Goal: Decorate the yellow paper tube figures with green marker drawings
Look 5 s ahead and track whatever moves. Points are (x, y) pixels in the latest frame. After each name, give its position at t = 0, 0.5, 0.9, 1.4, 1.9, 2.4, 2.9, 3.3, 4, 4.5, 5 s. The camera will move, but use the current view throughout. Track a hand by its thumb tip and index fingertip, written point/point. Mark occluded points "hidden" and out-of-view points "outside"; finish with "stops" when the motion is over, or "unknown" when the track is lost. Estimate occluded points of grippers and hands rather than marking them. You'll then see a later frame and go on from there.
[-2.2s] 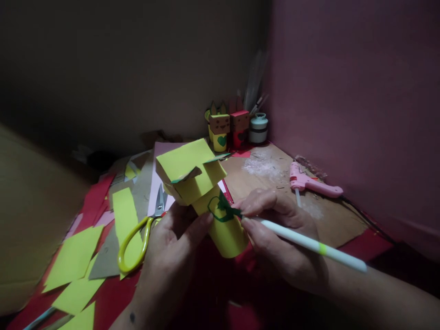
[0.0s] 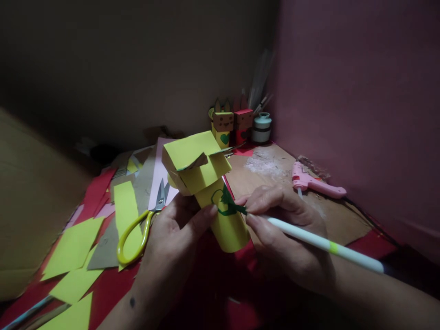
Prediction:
right hand: (249, 215)/(254, 224) (247, 217)/(253, 226) (245, 220)/(249, 229) (244, 220)/(252, 229) (241, 221)/(251, 229) (242, 219)/(250, 227) (243, 219)/(248, 221) (244, 223)/(254, 229) (248, 218)/(254, 224) (244, 222)/(248, 230) (241, 223)/(247, 230)

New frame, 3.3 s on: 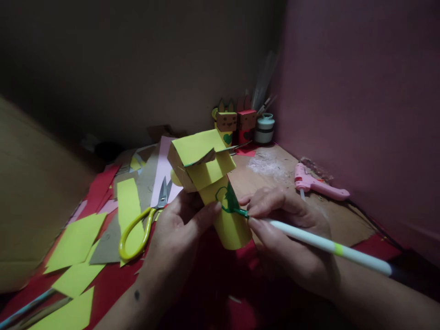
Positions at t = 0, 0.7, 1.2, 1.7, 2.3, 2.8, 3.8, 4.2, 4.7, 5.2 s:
right hand: (248, 221)/(258, 227) (252, 215)/(258, 222) (248, 220)/(253, 227) (245, 220)/(251, 227) (243, 221)/(252, 229) (242, 220)/(251, 226) (247, 215)/(252, 215) (245, 218)/(251, 222) (243, 223)/(251, 230) (246, 215)/(253, 213)

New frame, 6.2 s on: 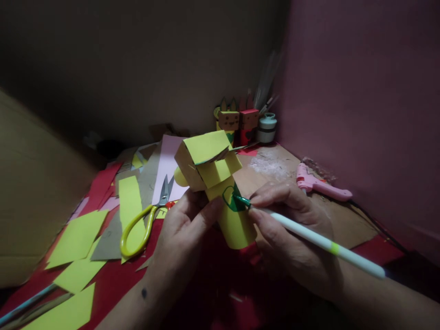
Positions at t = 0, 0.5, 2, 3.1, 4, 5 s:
right hand: (250, 212)/(257, 209) (245, 221)/(250, 224) (245, 219)/(250, 223) (245, 219)/(251, 224) (249, 216)/(254, 215) (248, 214)/(253, 213)

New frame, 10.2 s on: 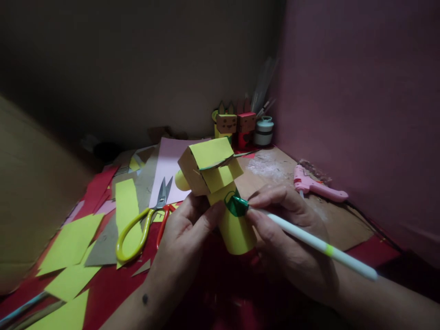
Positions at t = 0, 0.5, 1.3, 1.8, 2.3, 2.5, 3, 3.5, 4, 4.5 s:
right hand: (246, 212)/(251, 211) (250, 210)/(255, 211) (242, 222)/(248, 222) (248, 212)/(253, 211) (249, 210)/(253, 210) (245, 215)/(249, 213) (242, 220)/(247, 219) (250, 209)/(256, 210) (248, 210)/(253, 209) (243, 219)/(249, 219)

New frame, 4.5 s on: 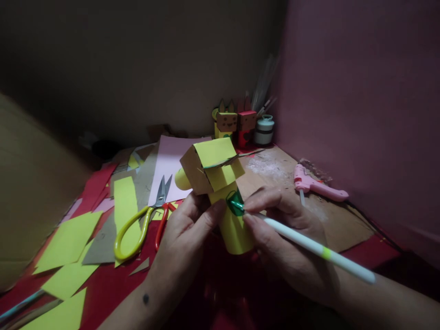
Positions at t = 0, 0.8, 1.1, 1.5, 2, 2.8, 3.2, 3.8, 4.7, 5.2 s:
white marker with green tip: (303, 241) (302, 239) (303, 237) (307, 235) (309, 234) (304, 240) (303, 241) (304, 240) (310, 236) (307, 238)
right hand: (243, 218)/(249, 218) (243, 215)/(249, 217) (244, 214)/(251, 214) (248, 210)/(253, 209) (250, 208)/(256, 207) (246, 213)/(250, 213) (244, 217)/(247, 216) (245, 213)/(250, 214) (251, 207)/(257, 207) (248, 210)/(253, 208)

